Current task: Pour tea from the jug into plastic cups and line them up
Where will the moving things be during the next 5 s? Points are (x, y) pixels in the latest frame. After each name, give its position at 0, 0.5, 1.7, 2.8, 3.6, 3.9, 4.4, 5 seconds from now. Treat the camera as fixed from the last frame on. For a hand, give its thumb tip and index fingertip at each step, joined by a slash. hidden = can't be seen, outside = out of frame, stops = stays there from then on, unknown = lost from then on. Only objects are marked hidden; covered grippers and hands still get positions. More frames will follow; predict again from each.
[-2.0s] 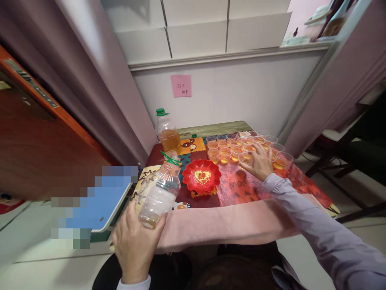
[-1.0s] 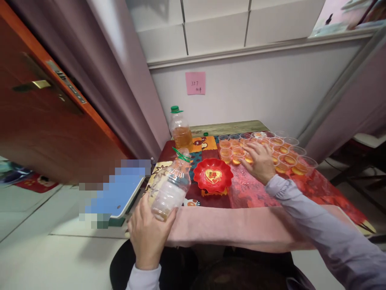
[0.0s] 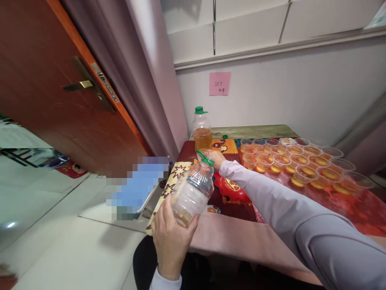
clear plastic jug with green handle, uncapped: (194, 192) (195, 191) (204, 186) (206, 177) stops
clear plastic cup: hidden (216, 149) (235, 175) stops
left hand: (193, 211)/(169, 195) (194, 210)/(169, 194) (202, 202)/(191, 175) (204, 192)/(202, 164) stops
right hand: (201, 160)/(198, 155) (220, 154)/(219, 156) (263, 181)/(259, 175) stops

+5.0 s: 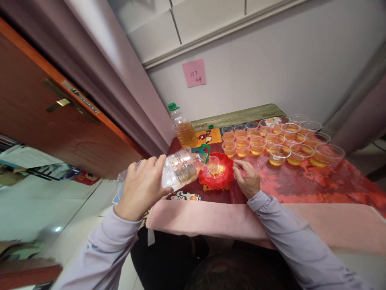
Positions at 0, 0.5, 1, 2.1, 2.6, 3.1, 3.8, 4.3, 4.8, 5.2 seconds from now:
clear plastic jug with green handle, uncapped: (171, 172) (171, 172) (171, 172) (167, 185) (170, 187) (167, 186) (167, 185) (166, 186) stops
clear plastic cup: (213, 166) (213, 166) (213, 166) (213, 166) (212, 166) (238, 154) (259, 157) stops
left hand: (167, 185)/(165, 161) (167, 186)/(165, 161) (168, 186)/(165, 161) (171, 200)/(147, 188) (173, 202)/(149, 191) (171, 202)/(146, 191) stops
right hand: (235, 167)/(234, 163) (235, 167)/(234, 163) (235, 167)/(234, 163) (231, 167)/(230, 163) (208, 169)/(214, 157) (229, 158)/(238, 150) (244, 154)/(253, 141) (186, 157)/(185, 156) (183, 154)/(184, 154) (189, 146)/(191, 148)

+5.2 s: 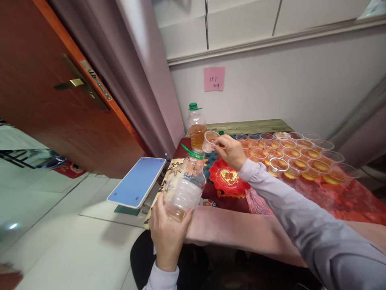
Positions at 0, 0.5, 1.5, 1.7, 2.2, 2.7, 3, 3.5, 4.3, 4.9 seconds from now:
clear plastic jug with green handle, uncapped: (186, 188) (189, 183) (192, 179) (194, 178) (196, 174) (195, 172) (193, 170) stops
clear plastic cup: (210, 141) (227, 171) stops
left hand: (190, 205)/(163, 191) (192, 202)/(166, 187) (189, 192)/(184, 167) (190, 191)/(188, 164) (192, 186)/(195, 160) (191, 185)/(194, 159) (191, 184)/(194, 158) (190, 183)/(193, 157) (189, 182)/(193, 153) (192, 182)/(194, 154)
right hand: (213, 146)/(213, 149) (230, 176)/(228, 169) (260, 176)/(252, 180) stops

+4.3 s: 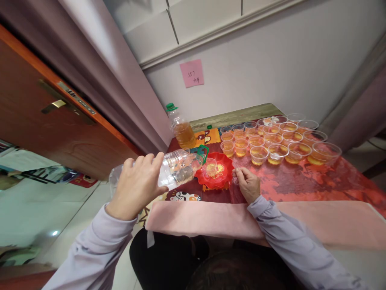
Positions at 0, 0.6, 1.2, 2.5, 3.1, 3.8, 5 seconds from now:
clear plastic jug with green handle, uncapped: (163, 172) (163, 171) (170, 189) (168, 190) (169, 189) (167, 189) (170, 172)
clear plastic cup: (210, 167) (210, 167) (210, 167) (242, 157) stops
clear plastic cup: hidden hidden hidden hidden hidden (204, 159) (212, 168)
left hand: (161, 185)/(162, 158) (164, 184)/(163, 158) (171, 202)/(151, 188) (168, 203)/(148, 191) (168, 204)/(148, 191) (168, 206)/(147, 194) (168, 185)/(167, 162)
right hand: (237, 169)/(233, 173) (237, 168)/(234, 173) (222, 171)/(224, 167) (234, 157)/(244, 153) (207, 153)/(209, 149) (203, 163)/(207, 163) (228, 169)/(230, 160)

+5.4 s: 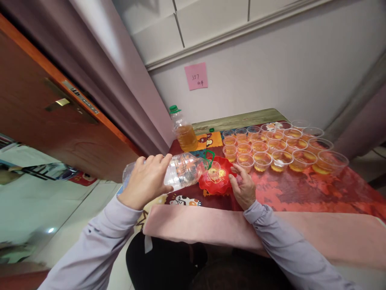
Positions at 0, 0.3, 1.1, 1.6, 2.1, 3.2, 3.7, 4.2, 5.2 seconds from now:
clear plastic jug with green handle, uncapped: (169, 173) (168, 171) (171, 160) (175, 151) (180, 143) (166, 154) (170, 155) (173, 153) (170, 152)
left hand: (168, 185)/(172, 160) (166, 182)/(172, 159) (170, 170)/(182, 151) (179, 160)/(193, 150) (187, 141)/(201, 142) (176, 166)/(158, 157) (182, 169)/(168, 160) (180, 168)/(169, 159) (173, 162)/(171, 158)

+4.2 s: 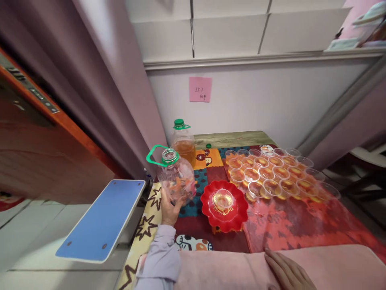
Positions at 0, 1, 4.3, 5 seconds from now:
left hand: (184, 196)/(167, 183) (177, 189)/(172, 182) unknown

